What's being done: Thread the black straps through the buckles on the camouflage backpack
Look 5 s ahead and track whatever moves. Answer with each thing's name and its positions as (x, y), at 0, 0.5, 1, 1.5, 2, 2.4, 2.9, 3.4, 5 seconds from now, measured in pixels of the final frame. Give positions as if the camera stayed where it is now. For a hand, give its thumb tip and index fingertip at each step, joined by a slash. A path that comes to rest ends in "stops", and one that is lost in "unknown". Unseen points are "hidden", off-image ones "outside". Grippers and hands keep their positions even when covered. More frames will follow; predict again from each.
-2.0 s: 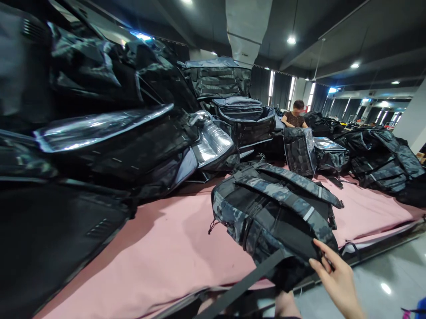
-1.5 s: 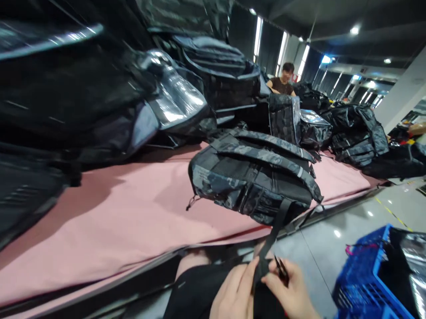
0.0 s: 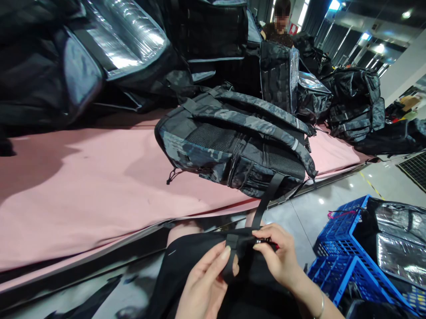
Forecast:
left hand: (233, 251)/(231, 245) (233, 251)/(230, 245) (232, 251)/(229, 247) (238, 254)/(233, 251) (239, 250)/(236, 248) (237, 252)/(236, 246) (232, 255)/(226, 246) (232, 254)/(229, 250) (232, 254)/(234, 254)
right hand: (258, 244)/(254, 237) (256, 250)/(251, 236) (258, 246)/(253, 232) (247, 243)/(252, 249) (260, 238)/(254, 227) (255, 248)/(247, 235) (257, 249)/(249, 234) (257, 248)/(249, 241) (257, 247)/(249, 239)

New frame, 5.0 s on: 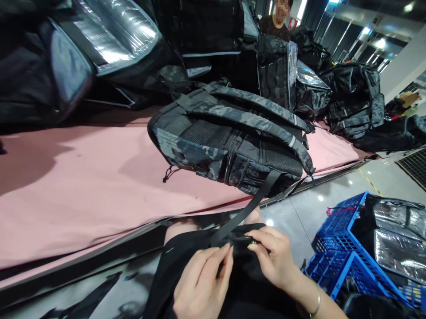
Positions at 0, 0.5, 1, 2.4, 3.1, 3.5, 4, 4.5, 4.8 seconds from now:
camouflage backpack: (230, 140) (231, 141) (232, 142) (258, 162) (255, 167) (257, 167) (259, 168) (257, 170) (259, 174)
red-handled thread snips: (253, 241) (264, 241) (262, 236) hidden (256, 189) (253, 190) (258, 192) (260, 208) (283, 210)
right hand: (252, 245)/(245, 237) (247, 260)/(245, 232) (247, 239)/(250, 242) unknown

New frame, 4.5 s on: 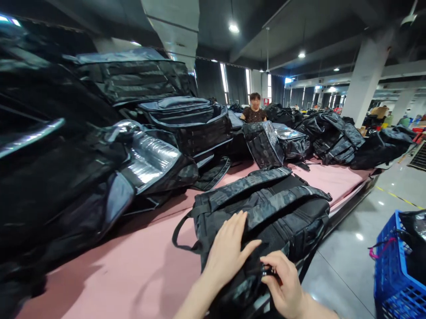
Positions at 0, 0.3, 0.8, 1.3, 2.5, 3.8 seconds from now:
camouflage backpack: (261, 230) (264, 233) (269, 248) (268, 252) (266, 253) (269, 251)
red-handled thread snips: (270, 270) (293, 265) (286, 259) (241, 283) (245, 279) (243, 286)
left hand: (252, 238)/(244, 216) (259, 239)/(258, 225) (189, 274)/(184, 270) (194, 305)/(198, 295) (210, 309)/(208, 297) outside/(203, 311)
right hand: (268, 277)/(263, 263) (289, 268)/(285, 256) (280, 266)/(275, 252) (226, 288)/(219, 280) (230, 285)/(225, 283) (227, 292)/(222, 288)

